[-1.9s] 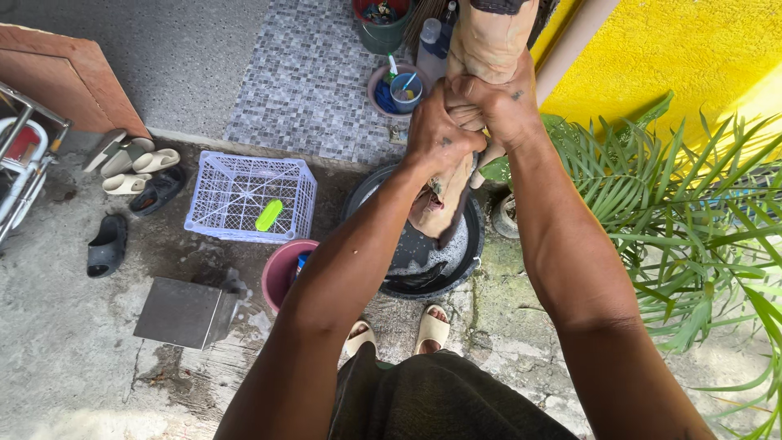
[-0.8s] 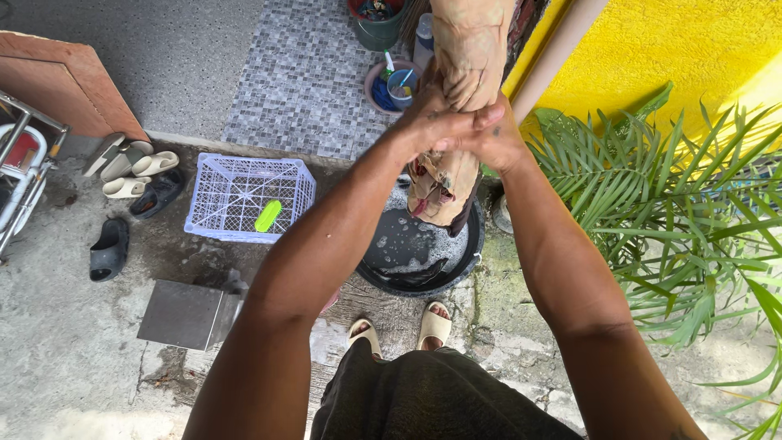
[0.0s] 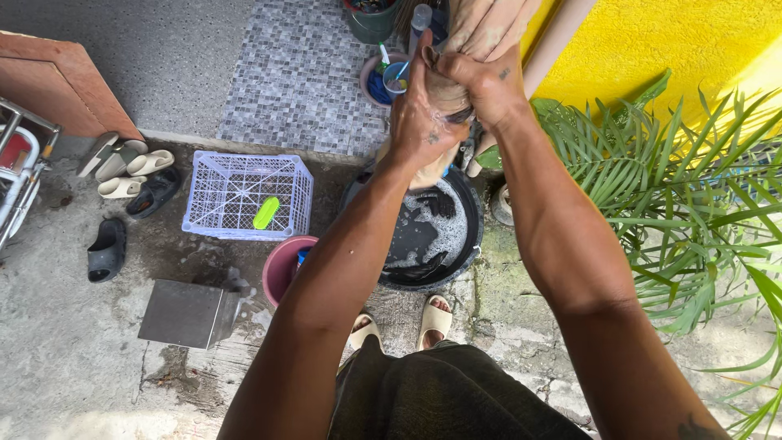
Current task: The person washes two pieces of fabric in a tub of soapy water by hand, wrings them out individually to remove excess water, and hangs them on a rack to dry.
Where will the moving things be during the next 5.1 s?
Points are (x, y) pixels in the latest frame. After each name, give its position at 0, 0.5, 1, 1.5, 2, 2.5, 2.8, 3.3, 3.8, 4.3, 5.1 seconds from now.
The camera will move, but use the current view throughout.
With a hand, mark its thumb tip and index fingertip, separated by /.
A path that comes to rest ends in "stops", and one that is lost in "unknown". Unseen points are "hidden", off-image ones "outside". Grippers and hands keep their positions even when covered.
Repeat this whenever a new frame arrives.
beige and light blue cloth with dark trim: (455, 83) (462, 110) (473, 87) (512, 59) (486, 64) (481, 78) (475, 76) (512, 72) (520, 67) (515, 78) (500, 73)
left hand: (467, 123)/(423, 39) (468, 142)/(474, 115) (476, 100)/(465, 50) (467, 149)/(416, 67) (469, 126)/(445, 57) (465, 146)/(473, 112) (463, 119)/(468, 67) (467, 132)/(432, 37) (479, 116)/(435, 41) (474, 146)/(468, 86) (466, 162)/(468, 118)
right hand: (446, 65)/(447, 46) (449, 79)/(446, 57) (447, 137)/(446, 96) (462, 52)/(492, 45) (449, 73)/(461, 37) (456, 87)/(467, 44) (455, 144)/(463, 52) (460, 73)/(475, 52) (461, 78)/(467, 63) (452, 100)/(456, 79) (442, 121)/(451, 97)

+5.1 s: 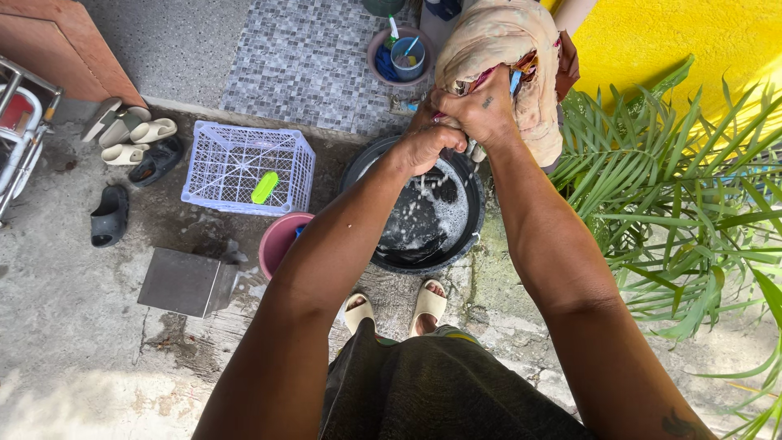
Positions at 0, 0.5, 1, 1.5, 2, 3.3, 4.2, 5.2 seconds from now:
beige and light blue cloth with dark trim: (503, 49) (482, 61) (329, 118) (43, 337) outside outside outside hidden
left hand: (462, 143)/(467, 97) (455, 149)/(439, 84) (322, 192)/(278, 143) (11, 382)/outside outside outside outside unknown
right hand: (438, 98)/(449, 73) (429, 106)/(436, 82) (309, 155)/(308, 127) (55, 311)/(31, 310) outside outside outside unknown

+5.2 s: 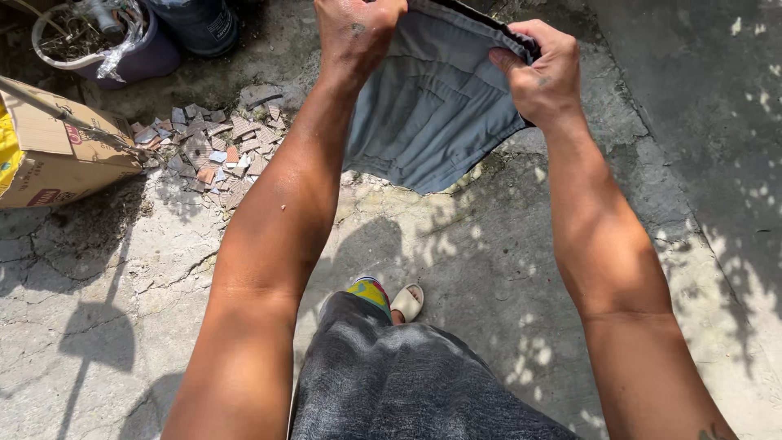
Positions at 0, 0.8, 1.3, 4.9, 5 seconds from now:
beige and light blue cloth with dark trim: (434, 104) outside outside outside outside
left hand: (392, 5)/(372, 16) outside outside unknown
right hand: (491, 55)/(500, 40) outside outside unknown

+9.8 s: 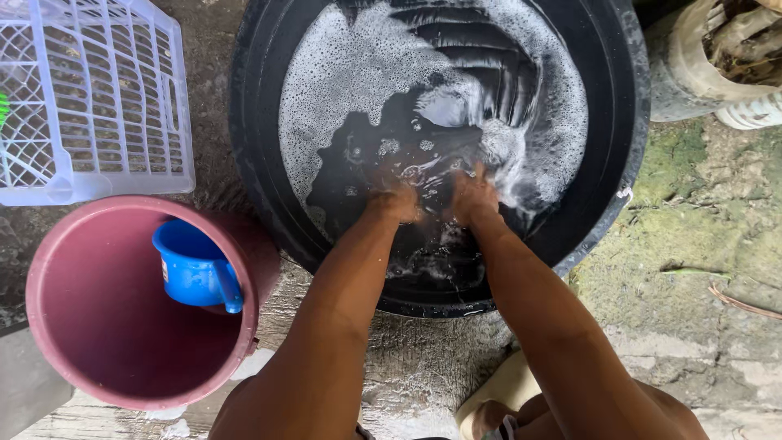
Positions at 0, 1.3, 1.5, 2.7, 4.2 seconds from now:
black ribbed cloth: (446, 122) (443, 134) (454, 120) (417, 148) (434, 147)
left hand: (429, 224)/(415, 171) (422, 99)/(426, 89) (441, 83)/(451, 82) (376, 119)/(441, 132) (422, 138)/(402, 135)
right hand: (432, 215)/(453, 173) (468, 59)/(479, 73) (472, 57)/(509, 33) (402, 166)/(412, 146) (450, 166)/(460, 139)

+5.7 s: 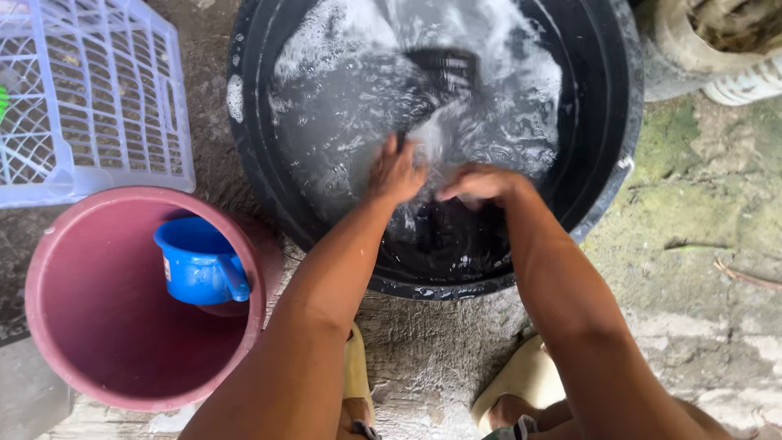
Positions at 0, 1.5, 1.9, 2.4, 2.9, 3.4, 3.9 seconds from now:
black ribbed cloth: (442, 159) (451, 117) (437, 162) (433, 174) (445, 131) (437, 160) (455, 117)
left hand: (431, 168)/(419, 142) (443, 72)/(397, 77) (410, 148)/(390, 118) (427, 113)/(411, 134) (468, 41)/(430, 57) (442, 144)/(404, 100) (425, 107)/(406, 50)
right hand: (447, 189)/(454, 181) (465, 84)/(523, 53) (465, 136)/(486, 109) (433, 132)/(434, 128) (449, 76)/(479, 69) (456, 146)/(483, 143) (481, 100)/(486, 69)

